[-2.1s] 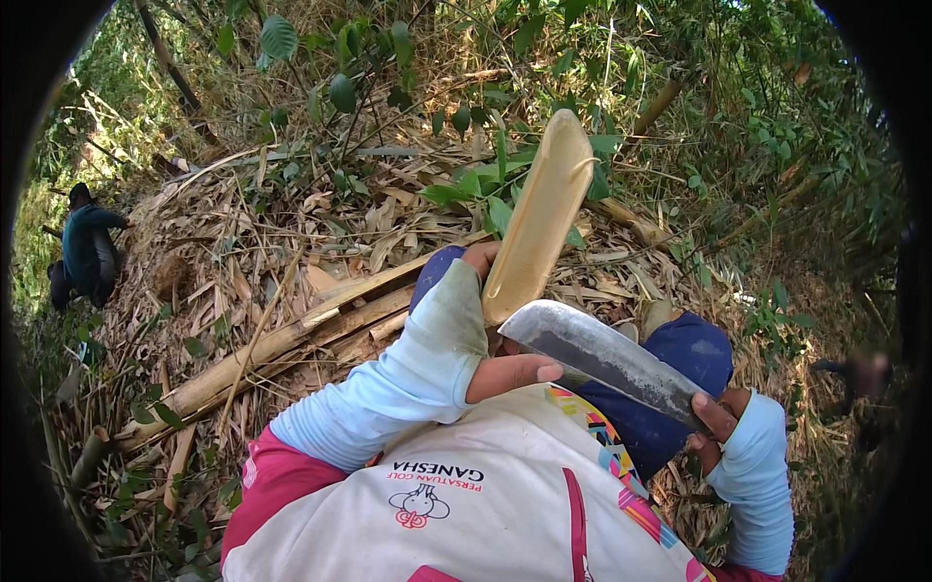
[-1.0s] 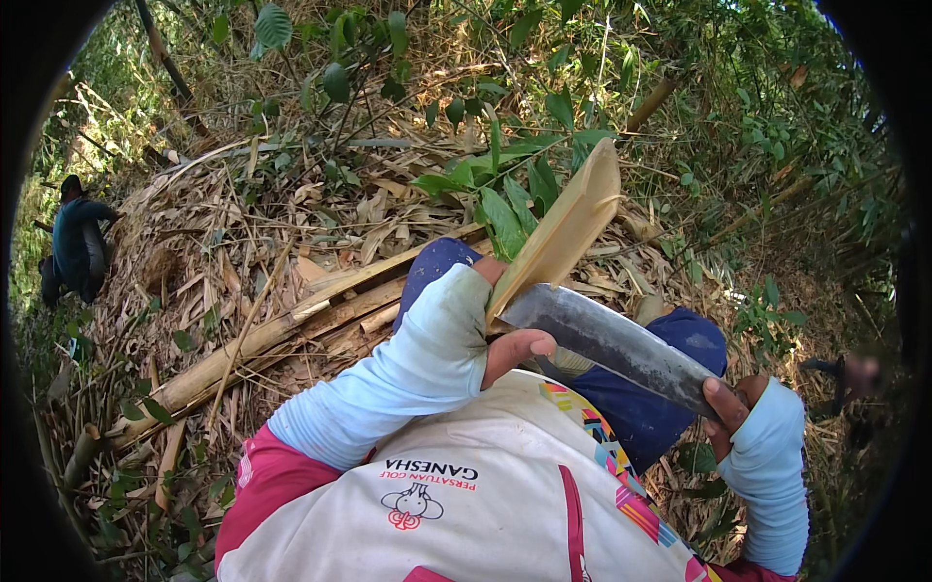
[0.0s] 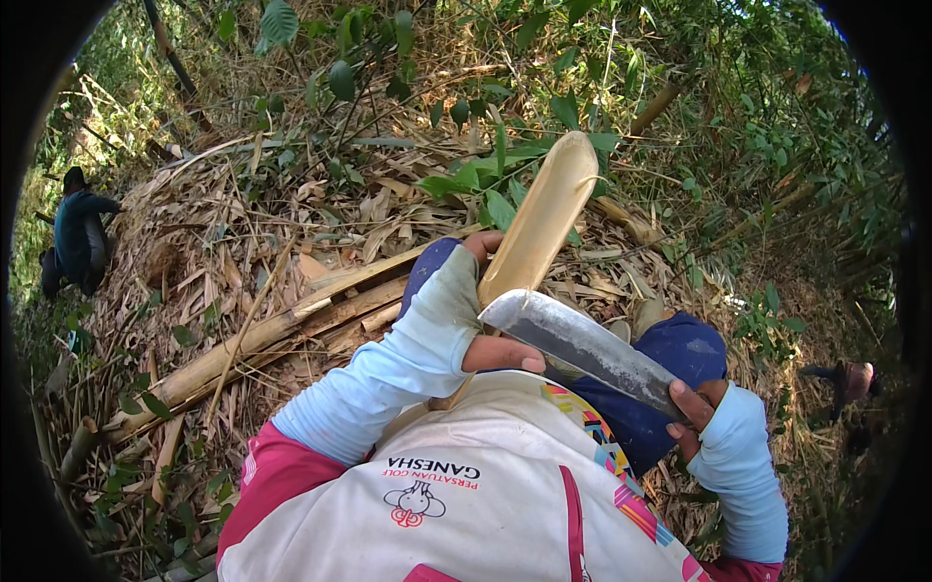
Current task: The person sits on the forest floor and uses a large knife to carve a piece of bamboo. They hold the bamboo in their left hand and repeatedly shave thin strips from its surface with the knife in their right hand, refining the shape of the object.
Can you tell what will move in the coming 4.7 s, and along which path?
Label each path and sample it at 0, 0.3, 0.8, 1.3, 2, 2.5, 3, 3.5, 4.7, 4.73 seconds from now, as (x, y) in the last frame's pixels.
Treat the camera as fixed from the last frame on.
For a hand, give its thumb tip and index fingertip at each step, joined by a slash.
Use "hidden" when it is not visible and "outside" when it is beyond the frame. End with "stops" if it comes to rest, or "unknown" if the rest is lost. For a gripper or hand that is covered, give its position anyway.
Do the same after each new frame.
carved bamboo scoop: (524, 253) (520, 251) (520, 252) (524, 259) (525, 266) (516, 265) (514, 252) (508, 255) (514, 285) (514, 285)
large knife with wooden handle: (604, 359) (592, 360) (598, 352) (597, 357) (602, 361) (669, 290) (579, 365) (569, 370) (565, 384) (565, 384)
left hand: (545, 368)/(510, 241) (528, 373)/(507, 239) (535, 360)/(526, 255) (530, 362)/(522, 266) (538, 365)/(528, 274) (533, 374)/(518, 269) (507, 388)/(499, 229) (501, 399)/(495, 233) (508, 407)/(506, 287) (510, 406)/(507, 287)
right hand: (683, 430)/(674, 378) (673, 428)/(660, 379) (683, 423)/(670, 370) (682, 426)/(670, 375) (687, 426)/(672, 377) (695, 417)/(713, 358) (658, 438)/(652, 388) (651, 443)/(645, 395) stops

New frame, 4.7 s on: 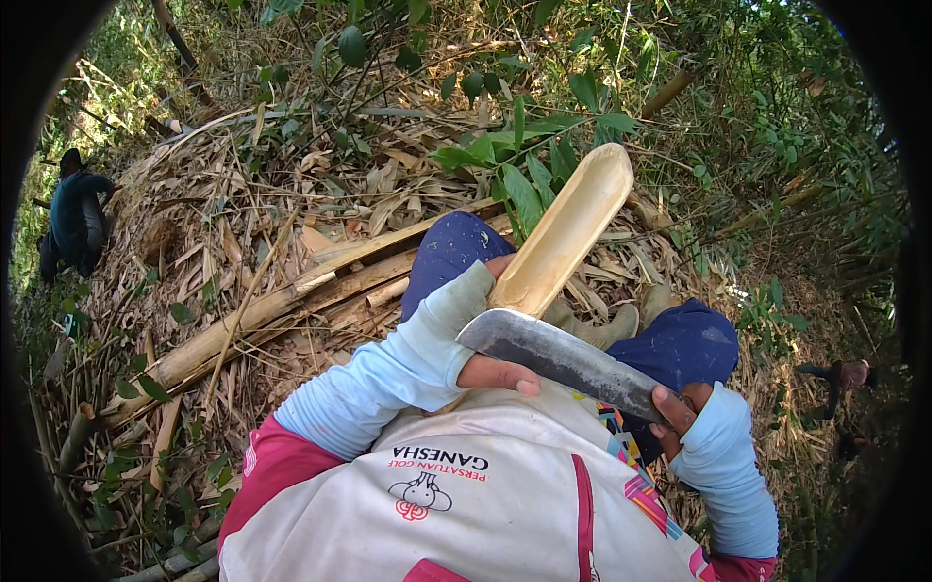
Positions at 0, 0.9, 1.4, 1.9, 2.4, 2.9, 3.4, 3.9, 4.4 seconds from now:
carved bamboo scoop: (542, 263) (540, 267) (551, 268) (555, 273) (558, 271) (568, 264) (567, 263) (568, 267) (554, 270)
left hand: (534, 393)/(532, 266) (530, 388)/(532, 274) (533, 400)/(531, 279) (540, 403)/(541, 295) (542, 396)/(544, 300) (542, 376)/(548, 290) (552, 378)/(547, 288) (555, 374)/(548, 312) (546, 395)/(543, 285)
right hand: (668, 430)/(659, 386) (641, 433)/(635, 391) (657, 432)/(649, 388) (660, 431)/(653, 388) (662, 431)/(657, 386) (669, 427)/(667, 382) (673, 426)/(670, 383) (674, 425)/(673, 380) (651, 440)/(650, 397)

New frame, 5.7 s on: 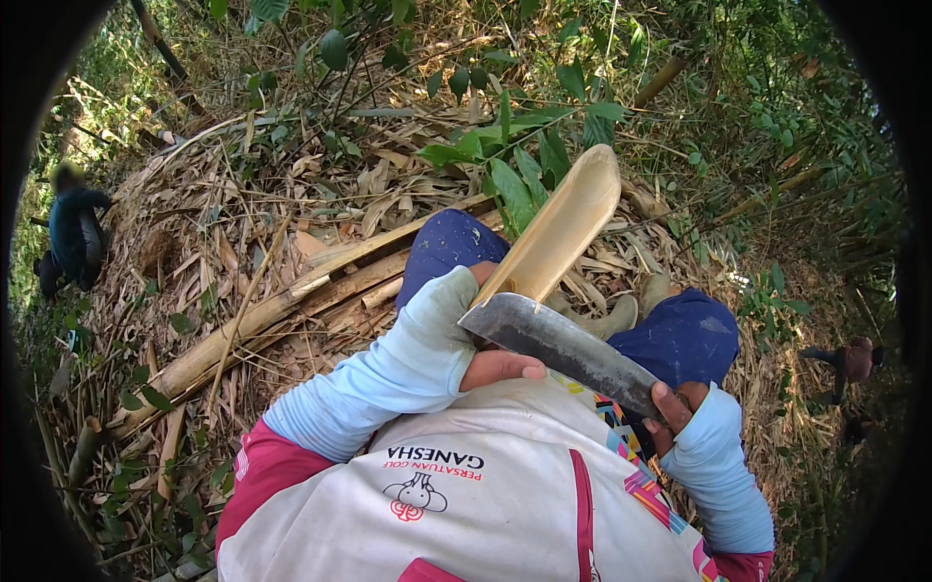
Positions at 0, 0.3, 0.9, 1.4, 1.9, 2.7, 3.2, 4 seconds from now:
carved bamboo scoop: (534, 259) (531, 259) (536, 265) (538, 274) (538, 263) (497, 245) (477, 261) (516, 237)
large knife with wooden handle: (585, 356) (589, 353) (589, 360) (593, 360) (602, 346) (720, 280) (657, 303) (501, 330)
left hand: (543, 375)/(530, 297) (542, 368)/(523, 298) (545, 374)/(529, 283) (542, 370)/(516, 307) (551, 352)/(524, 297) (508, 320)/(499, 242) (486, 333)/(485, 255) (512, 401)/(498, 213)
right hand: (663, 422)/(657, 378) (665, 423)/(661, 375) (662, 427)/(659, 382) (665, 425)/(663, 383) (662, 423)/(666, 380) (702, 384)/(720, 337) (647, 417)/(671, 353) (604, 401)/(590, 355)

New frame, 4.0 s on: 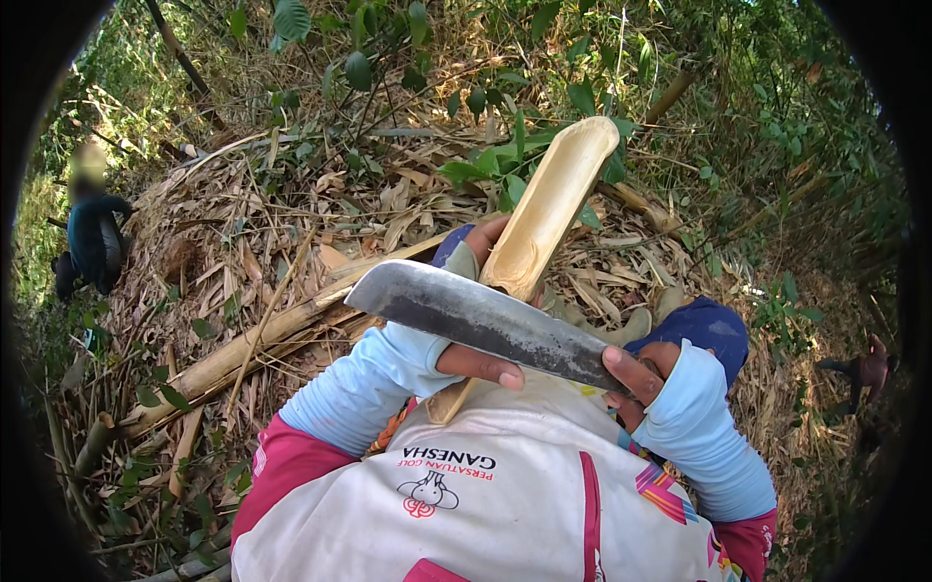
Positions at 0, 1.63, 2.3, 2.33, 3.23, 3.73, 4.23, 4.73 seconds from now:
carved bamboo scoop: (529, 242) (563, 267) (555, 282) (555, 282) (562, 267) (585, 259) (576, 256) (565, 276)
large knife with wooden handle: (517, 332) (535, 335) (711, 196) (705, 199) (557, 344) (599, 318) (610, 337) (586, 377)
left hand: (526, 389)/(513, 223) (563, 393)/(544, 255) (549, 396)/(547, 273) (548, 396)/(546, 272) (559, 409)/(546, 267) (554, 423)/(563, 276) (547, 429)/(557, 280) (552, 435)/(552, 269)
right hand: (615, 400)/(599, 351) (650, 396)/(627, 346) (716, 322)/(738, 269) (709, 328)/(733, 273) (639, 406)/(636, 352) (676, 378)/(681, 326) (681, 399)/(695, 344) (662, 423)/(662, 374)

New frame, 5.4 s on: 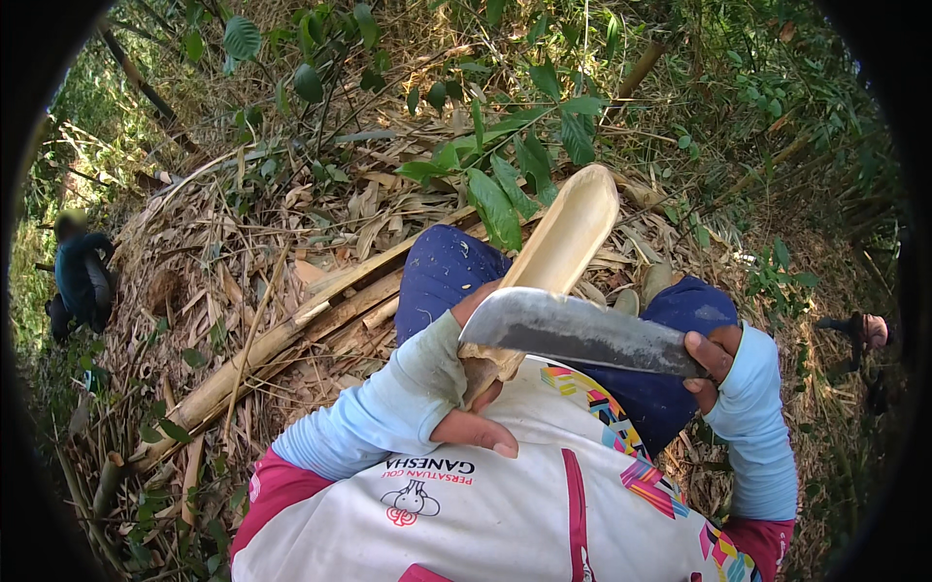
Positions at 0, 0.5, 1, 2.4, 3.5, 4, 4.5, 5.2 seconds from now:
carved bamboo scoop: (542, 271) (521, 288) (520, 287) (517, 266) (512, 269) (523, 281) (520, 284) (465, 169)
large knife with wooden handle: (604, 336) (654, 275) (551, 388) (595, 368) (625, 341) (626, 342) (756, 239) (757, 223)
left hand: (521, 456)/(520, 287) (507, 439)/(513, 283) (511, 441)/(508, 276) (504, 444)/(496, 248) (520, 439)/(491, 238) (512, 465)/(515, 246) (522, 473)/(508, 251) (451, 257)/(438, 157)
right hand: (691, 380)/(696, 325) (698, 378)/(717, 317) (642, 428)/(634, 380) (672, 416)/(673, 366) (696, 407)/(703, 357) (709, 399)/(703, 352) (764, 338)/(781, 291) (754, 328)/(763, 287)

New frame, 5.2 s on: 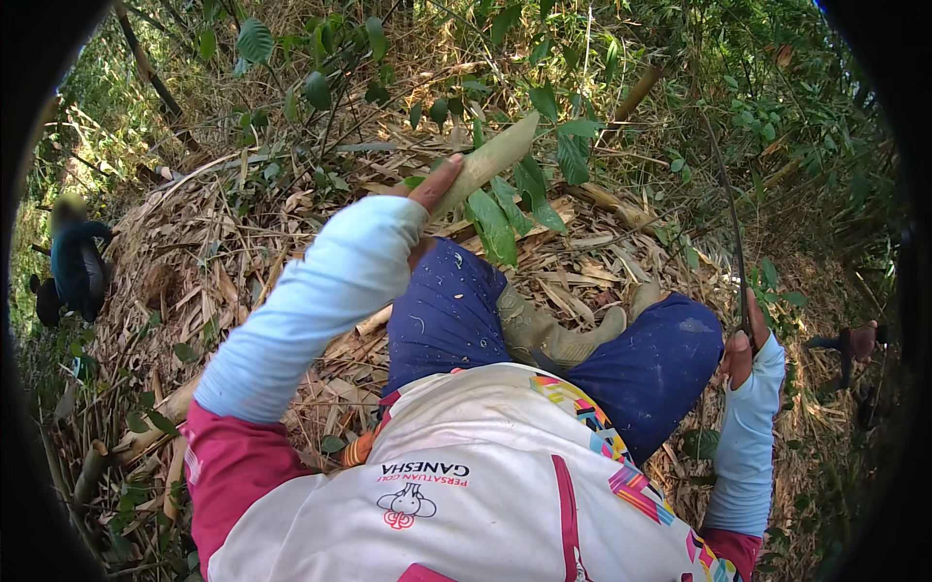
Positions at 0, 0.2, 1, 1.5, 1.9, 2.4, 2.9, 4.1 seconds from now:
carved bamboo scoop: (459, 182) (374, 192) (443, 128) (458, 114) (459, 104) (480, 143) (521, 171) (633, 258)
large knife with wooden handle: (737, 236) (732, 238) (687, 98) (614, 140) (634, 125) (698, 119) (750, 131) (803, 139)
left hand: (442, 265)/(434, 169) (375, 224)/(381, 172) (468, 161)/(447, 126) (511, 112)/(465, 86) (525, 103)/(461, 69) (459, 83)/(408, 70) (254, 92)/(324, 70) (579, 279)/(588, 285)
right hand: (734, 334)/(743, 297) (735, 337)/(743, 294) (644, 194)/(660, 146) (590, 243)/(602, 194) (606, 228)/(621, 191) (657, 242)/(680, 168) (693, 232)/(718, 172) (762, 174)/(786, 137)

